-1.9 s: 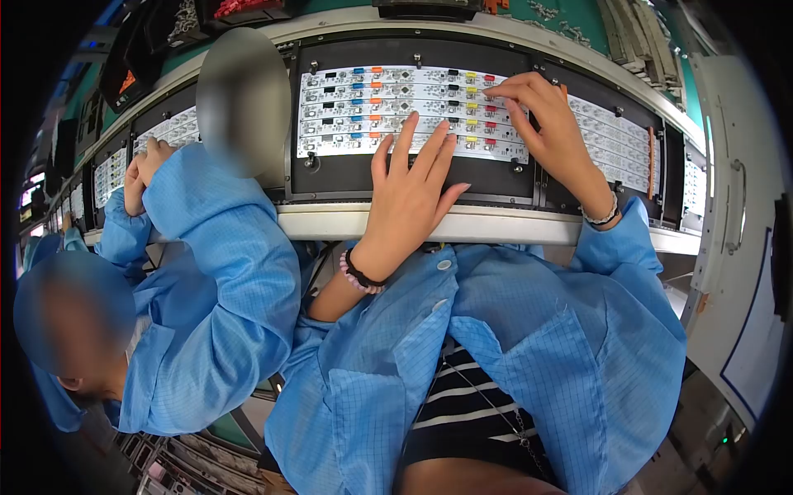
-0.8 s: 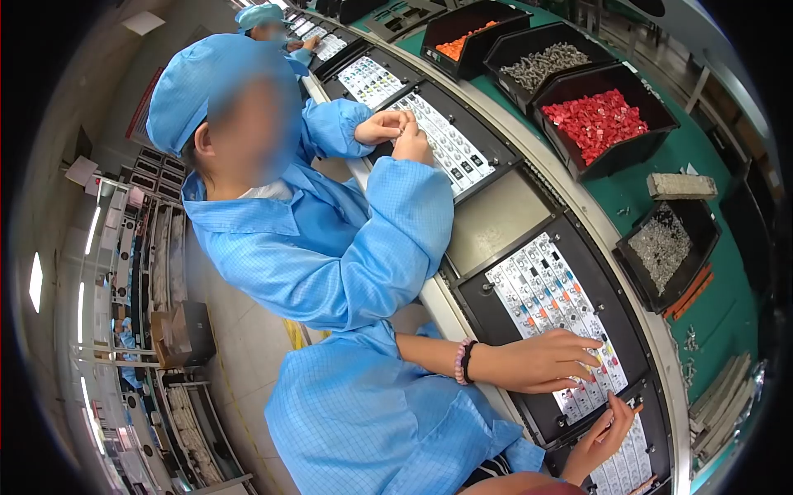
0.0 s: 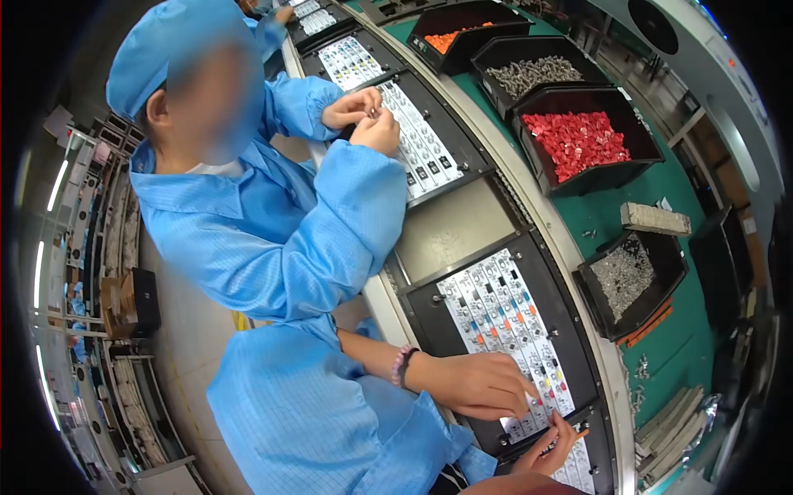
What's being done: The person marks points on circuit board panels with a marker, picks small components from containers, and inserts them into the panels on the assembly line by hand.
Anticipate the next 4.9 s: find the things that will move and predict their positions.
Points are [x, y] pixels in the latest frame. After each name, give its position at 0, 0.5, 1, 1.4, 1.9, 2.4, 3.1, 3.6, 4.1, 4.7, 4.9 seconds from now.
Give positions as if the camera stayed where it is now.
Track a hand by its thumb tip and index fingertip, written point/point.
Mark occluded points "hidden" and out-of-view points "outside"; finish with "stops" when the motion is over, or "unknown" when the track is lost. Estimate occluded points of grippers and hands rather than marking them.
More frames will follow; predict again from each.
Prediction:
left hand: [507, 414]/[519, 416] [501, 417]/[508, 419] [497, 424]/[491, 419] [499, 421]/[495, 418] [500, 424]/[492, 416] [499, 424]/[490, 414] [500, 425]/[495, 416] stops

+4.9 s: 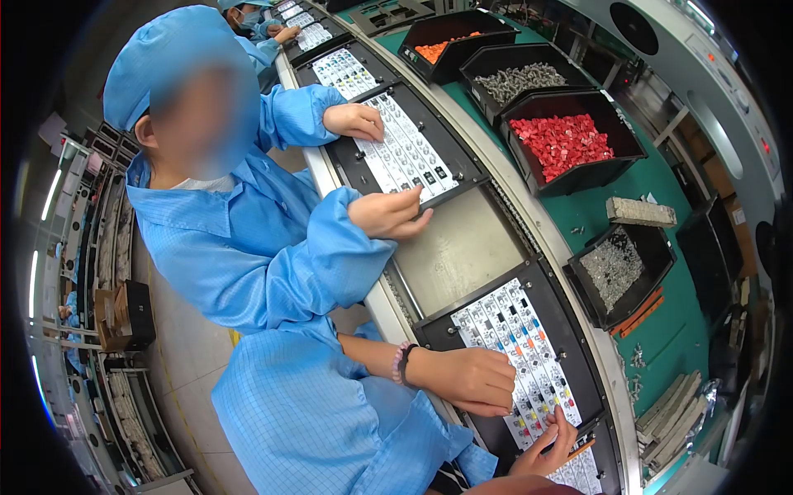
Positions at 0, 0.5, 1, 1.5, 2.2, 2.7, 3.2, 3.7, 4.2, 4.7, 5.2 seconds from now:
grey rectangular bar: [641, 212] [641, 212] [641, 212] [641, 212] [641, 212] [629, 284] [603, 361] [565, 430] [558, 405] [551, 420] [551, 420]
left hand: [504, 413]/[499, 406] [506, 409]/[502, 403] [484, 389]/[489, 395] [453, 351]/[465, 348] [453, 351]/[462, 354] unknown
right hand: [555, 428]/[561, 408] [552, 424]/[556, 409] [600, 457]/[606, 440] [674, 415]/[699, 407] [680, 413]/[701, 408] unknown

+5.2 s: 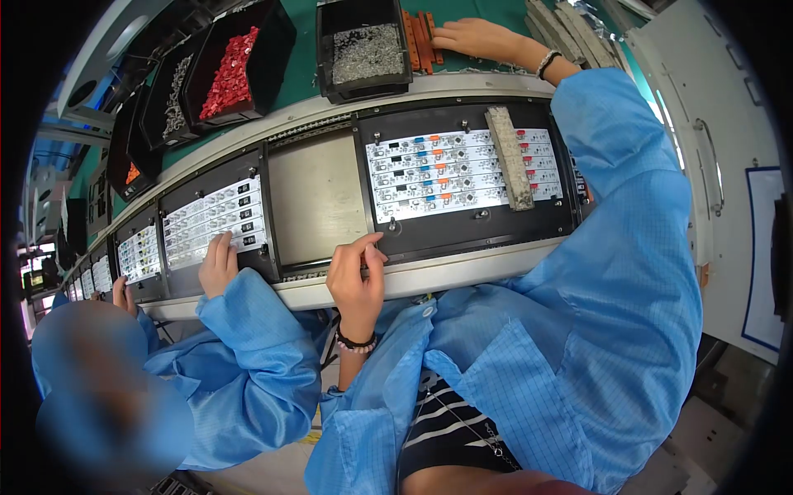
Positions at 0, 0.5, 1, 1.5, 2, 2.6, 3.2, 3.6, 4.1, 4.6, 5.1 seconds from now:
green pen-like tool: hidden [474, 16] [564, 89] [559, 126] [569, 167] [489, 175] [466, 153] [452, 139] [457, 123] [434, 116] [461, 206]
left hand: [368, 246]/[374, 236] [359, 244]/[367, 235] [356, 248]/[364, 238] [353, 249]/[361, 239] [351, 247]/[357, 237] [346, 248]/[352, 239] [343, 251]/[347, 242] [340, 253]/[344, 242] [336, 253]/[340, 242] stops
right hand: [449, 42]/[436, 37] [485, 16]/[495, 19] [560, 86]/[554, 80] [553, 128]/[549, 121] [562, 167]/[558, 166] [479, 180]/[474, 176] [448, 170]/[451, 156] [441, 149]/[437, 135] [450, 129]/[444, 118] [433, 120]/[431, 110] [471, 216]/[470, 195]

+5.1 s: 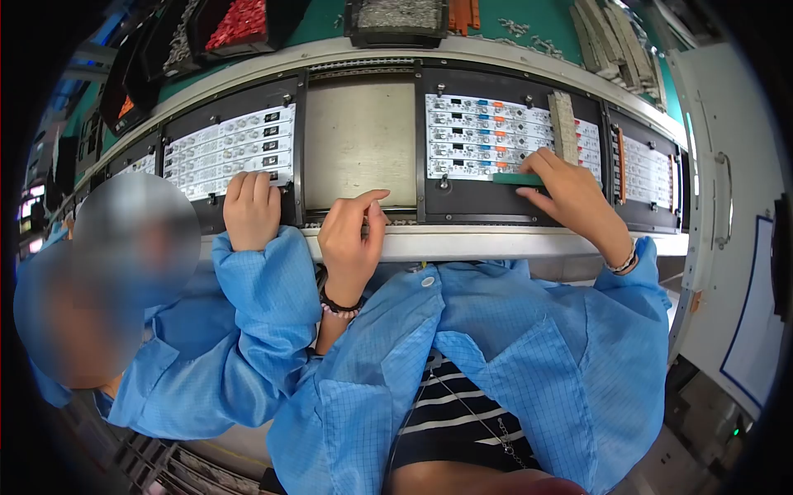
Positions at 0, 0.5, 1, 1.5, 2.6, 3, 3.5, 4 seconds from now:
green pen-like tool: [517, 179] [600, 108] hidden hidden outside [210, 135] [168, 161] [258, 113]
left hand: [376, 206]/[382, 195] [272, 260]/[265, 223] [376, 226]/[372, 226] [370, 225]/[366, 225] [349, 227]/[350, 222] [341, 230]/[338, 220] [338, 240]/[328, 224] [331, 237]/[327, 224]
right hand: [524, 192]/[529, 171] [590, 118]/[577, 109] [565, 24]/outside [545, 13]/outside outside [234, 119]/[208, 121] [181, 149]/[166, 156] [266, 97]/[258, 87]

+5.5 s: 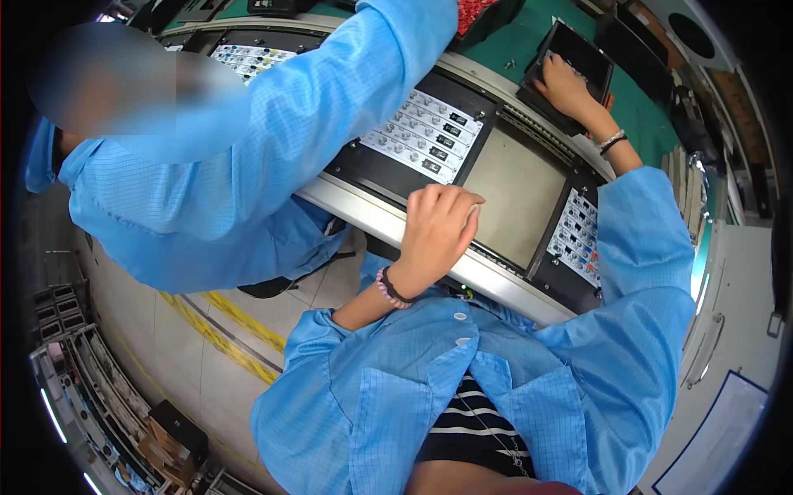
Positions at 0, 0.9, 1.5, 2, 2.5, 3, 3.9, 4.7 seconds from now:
bunch of small clear components: hidden [526, 47] [533, 40] [540, 53] hidden hidden [402, 110] hidden
left hand: [471, 216]/[479, 202] [501, 272]/[510, 265] [417, 195]/[433, 196] [407, 176]/[426, 182] [406, 124]/[460, 142] [385, 111]/[423, 101] [385, 87]/[401, 81] [402, 156]/[389, 155]
right hand: [534, 79]/[543, 61] [528, 45]/[523, 46] [535, 30]/[529, 34] [538, 39]/[535, 36] [418, 101]/[435, 109] [392, 141]/[387, 130] [408, 79]/[396, 80] [505, 51]/[507, 50]

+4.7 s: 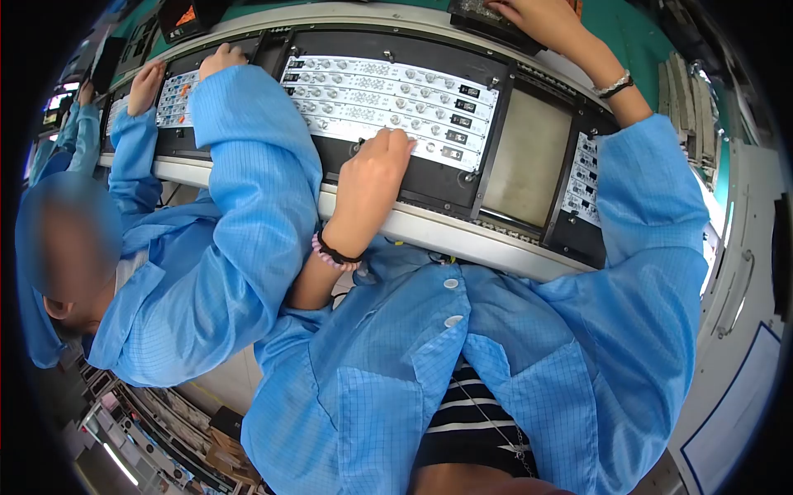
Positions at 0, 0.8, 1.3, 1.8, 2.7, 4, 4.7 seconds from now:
small clear component: hidden hidden hidden [451, 159] [481, 162] [492, 154] [476, 159]
left hand: [412, 148]/[398, 150] [399, 171]/[407, 160] [393, 168]/[400, 155] [390, 163]/[392, 146] [408, 159]/[411, 150] [391, 175]/[395, 165] [401, 176]/[398, 164]
right hand: [497, 5]/[499, 3] [494, 13]/[489, 7] [436, 179]/[431, 168] [445, 171]/[446, 160] [485, 164]/[481, 153] [496, 159]/[498, 153] [483, 160]/[488, 154]

